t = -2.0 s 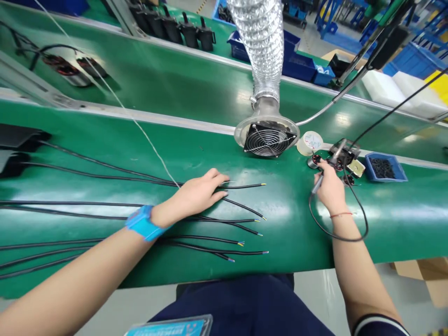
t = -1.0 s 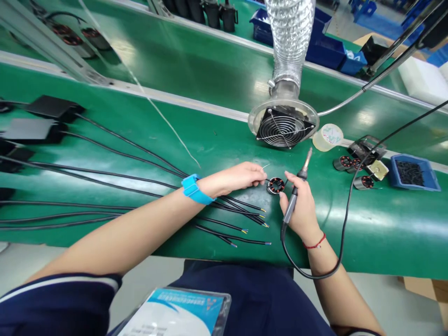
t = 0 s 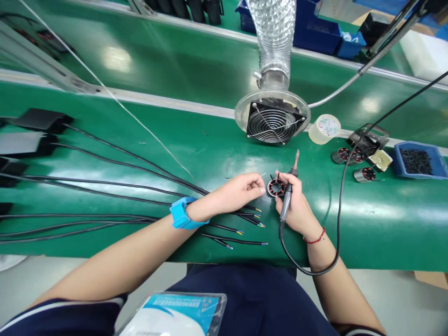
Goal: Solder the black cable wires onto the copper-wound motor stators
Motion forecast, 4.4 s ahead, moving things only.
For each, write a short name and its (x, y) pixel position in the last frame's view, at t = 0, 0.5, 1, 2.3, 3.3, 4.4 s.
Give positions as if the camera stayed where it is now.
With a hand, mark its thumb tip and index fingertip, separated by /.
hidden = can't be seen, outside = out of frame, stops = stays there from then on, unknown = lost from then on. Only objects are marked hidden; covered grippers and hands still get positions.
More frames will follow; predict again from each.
soldering iron: (289, 189) (293, 190) (300, 191) (299, 191) (303, 192) hidden
black cable with control box: (158, 167) (159, 171) (157, 169) (133, 166) (145, 166) (153, 160)
left hand: (266, 190)/(262, 193) (270, 197)/(268, 199) (257, 186)/(254, 194) (255, 187)/(256, 191) (255, 191)/(253, 193) (253, 188)/(254, 190)
right hand: (274, 199)/(280, 175) (277, 199)/(284, 173) (284, 185)/(292, 172) (280, 187)/(290, 172) (279, 185)/(291, 168) unknown

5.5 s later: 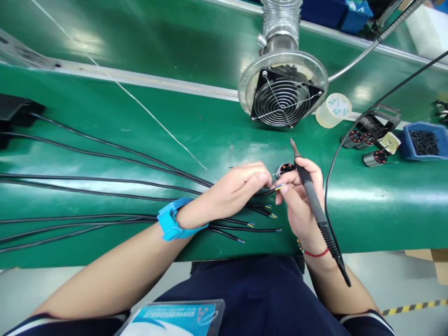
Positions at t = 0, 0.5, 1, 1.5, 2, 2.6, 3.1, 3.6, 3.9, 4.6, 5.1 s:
soldering iron: (312, 198) (306, 197) (314, 196) (330, 229) (325, 227) (324, 225) (326, 202) (293, 176) (299, 177) (293, 183) (301, 181)
black cable with control box: (150, 157) (152, 158) (157, 159) (163, 161) (163, 162) (165, 163) (165, 164) (173, 167) (175, 167) (164, 164) (161, 163)
left hand: (269, 174)/(269, 192) (277, 193)/(268, 212) (274, 181)/(272, 185) (271, 173)/(272, 177) stops
right hand: (280, 186)/(298, 163) (277, 194)/(294, 171) (294, 188)/(305, 168) (302, 210)/(307, 197) (299, 207)/(303, 197) (301, 207)/(306, 194) (300, 186)/(308, 162) (279, 168)/(278, 153) (283, 172)/(284, 153) (282, 176)/(277, 160) (287, 177)/(291, 156)

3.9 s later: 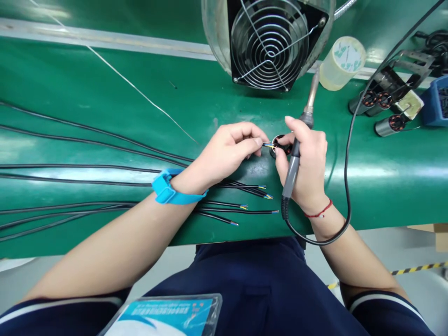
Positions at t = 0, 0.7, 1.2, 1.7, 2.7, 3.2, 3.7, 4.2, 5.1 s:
soldering iron: (297, 149) (289, 157) (300, 154) (299, 157) (327, 163) (303, 152) (337, 199) (337, 203) (318, 153)
black cable with control box: (130, 141) (112, 136) (107, 136) (114, 136) (120, 137) (129, 131) (135, 133) (142, 137) (139, 138)
left hand: (263, 143)/(265, 147) (262, 146)/(262, 151) (265, 146)/(262, 149) (272, 147)/(268, 153) (273, 141)/(268, 147) stops
right hand: (277, 145)/(276, 119) (276, 150)/(267, 129) (283, 152)/(285, 121) (278, 152)/(282, 122) (307, 147)/(313, 120) (285, 142)/(290, 113) (310, 178)/(315, 161) (305, 181)/(305, 169) (294, 147)/(296, 119)

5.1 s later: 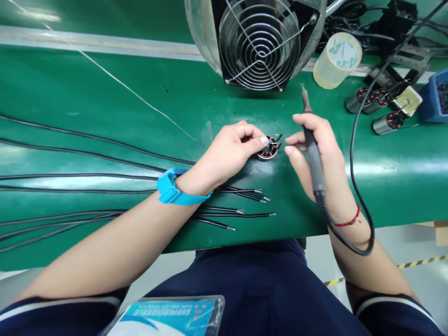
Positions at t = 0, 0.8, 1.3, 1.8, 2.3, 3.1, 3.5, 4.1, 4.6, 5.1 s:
soldering iron: (314, 156) (296, 149) (306, 152) (310, 156) (305, 153) (332, 207) (332, 208) (330, 174) (304, 152) (304, 164)
black cable with control box: (126, 147) (105, 144) (105, 143) (111, 144) (116, 144) (122, 144) (122, 145) (119, 146) (110, 142) (92, 140)
left hand: (268, 141)/(265, 148) (265, 138)/(262, 142) (266, 143)/(268, 149) (262, 146)/(262, 152) (262, 146)/(263, 151) (261, 146)/(262, 151) (260, 145)/(262, 149) (261, 144)/(263, 149) (261, 143)/(263, 148) (265, 150)/(263, 162)
right hand: (289, 149)/(289, 121) (275, 145)/(278, 114) (277, 142)/(283, 115) (284, 145)/(293, 117) (278, 144)/(279, 118) (299, 186)/(297, 172) (298, 186)/(297, 173) (296, 155)/(301, 124) (274, 150)/(283, 123) (272, 167)/(273, 145)

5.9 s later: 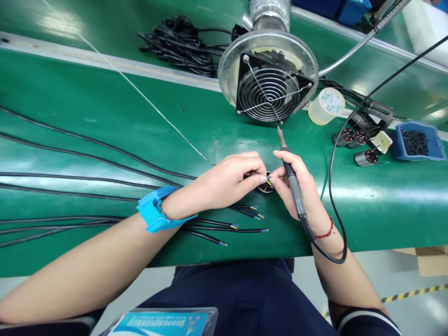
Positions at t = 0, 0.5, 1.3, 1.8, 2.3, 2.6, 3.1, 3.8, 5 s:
copper-wound motor stator: (266, 184) (266, 184) (266, 178) (264, 178) stops
black cable with control box: (130, 155) (130, 154) (114, 150) (113, 150) (110, 149) (115, 148) (112, 150) (111, 149) (120, 146)
left hand: (265, 173)/(262, 184) (264, 171)/(261, 180) (262, 161)/(259, 171) (262, 164)/(259, 173) (264, 167)/(261, 177) (264, 166)/(260, 176) (263, 164)/(259, 174) (263, 164)/(260, 173) (264, 181)/(264, 187)
right hand: (272, 179)/(272, 156) (271, 179)/(278, 155) (277, 180)/(281, 159) (276, 178)/(280, 162) (273, 179)/(269, 162) (273, 176)/(277, 156) (272, 176)/(270, 159) (272, 179)/(277, 155) (272, 180)/(279, 161)

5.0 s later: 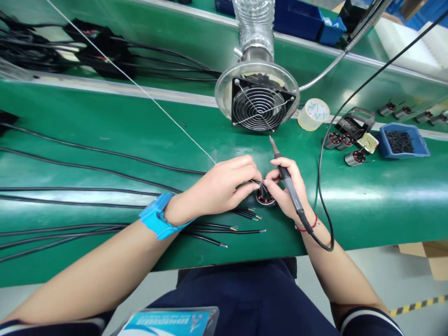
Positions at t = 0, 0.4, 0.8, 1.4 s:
soldering iron: (288, 185) (286, 188) (285, 185) (310, 182)
copper-wound motor stator: (265, 196) (265, 196) (265, 196) (262, 167)
left hand: (257, 182)/(258, 188) (255, 181)/(254, 189) (256, 182)/(255, 189) (260, 160)/(266, 147)
right hand: (266, 181)/(271, 164) (262, 189)/(265, 171) (262, 187)/(268, 164) (290, 170)/(301, 154)

